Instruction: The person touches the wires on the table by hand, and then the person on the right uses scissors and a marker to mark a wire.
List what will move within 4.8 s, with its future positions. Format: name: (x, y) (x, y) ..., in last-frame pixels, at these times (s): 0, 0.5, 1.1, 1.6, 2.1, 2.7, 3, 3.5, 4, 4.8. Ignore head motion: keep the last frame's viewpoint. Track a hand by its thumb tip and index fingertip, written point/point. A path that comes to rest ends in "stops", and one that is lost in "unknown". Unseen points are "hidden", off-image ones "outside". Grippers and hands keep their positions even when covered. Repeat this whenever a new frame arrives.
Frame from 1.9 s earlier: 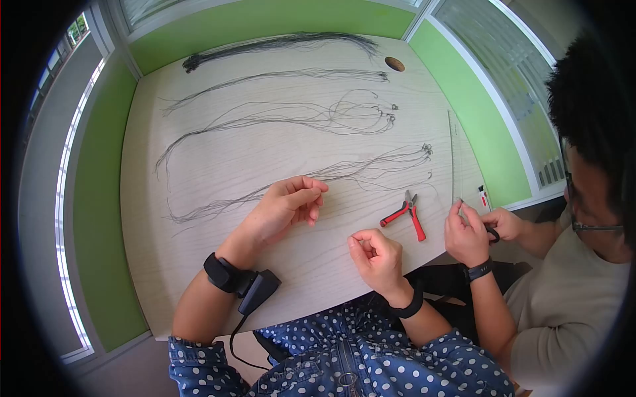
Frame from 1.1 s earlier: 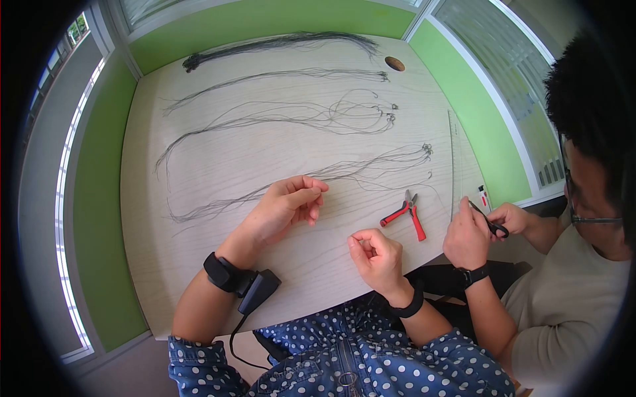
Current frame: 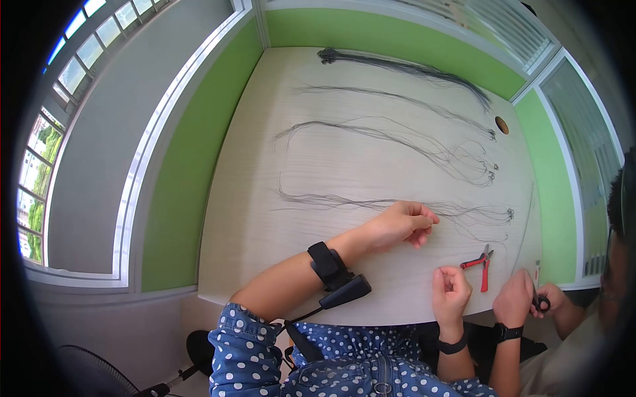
left hand: (432, 221)/(436, 222) (432, 223)/(436, 224) (418, 166)/(419, 159) (372, 152)/(390, 134) (399, 158)/(426, 149) (406, 154)/(427, 141) (422, 194)/(428, 186) (446, 229)/(446, 223) (453, 231)/(456, 227) (453, 221)/(454, 215)

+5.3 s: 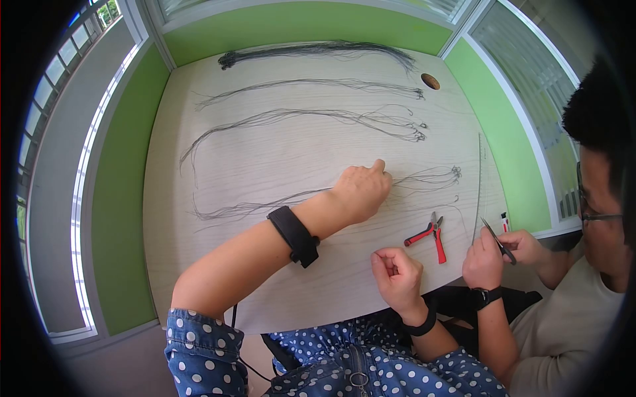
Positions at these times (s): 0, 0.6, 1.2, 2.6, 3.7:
left hand: (377, 193)/(374, 189) (367, 190)/(362, 188) (375, 195)/(370, 190) (359, 222)/(362, 214) (348, 229)/(353, 229)

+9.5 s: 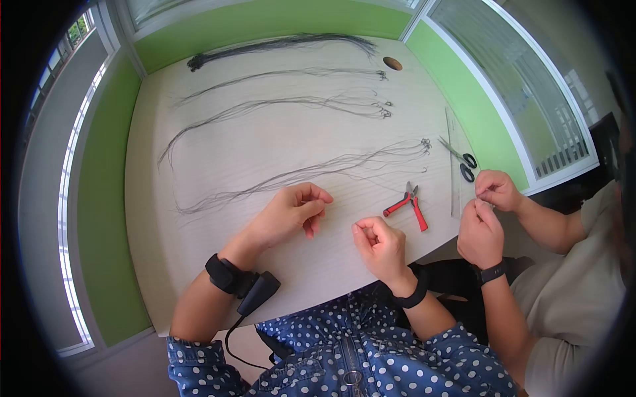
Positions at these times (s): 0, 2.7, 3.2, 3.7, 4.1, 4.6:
right hand: (355, 230)/(360, 229) (356, 226)/(361, 227) (356, 227)/(360, 227) (356, 227)/(360, 227) (355, 230)/(359, 229) (345, 188)/(352, 170)

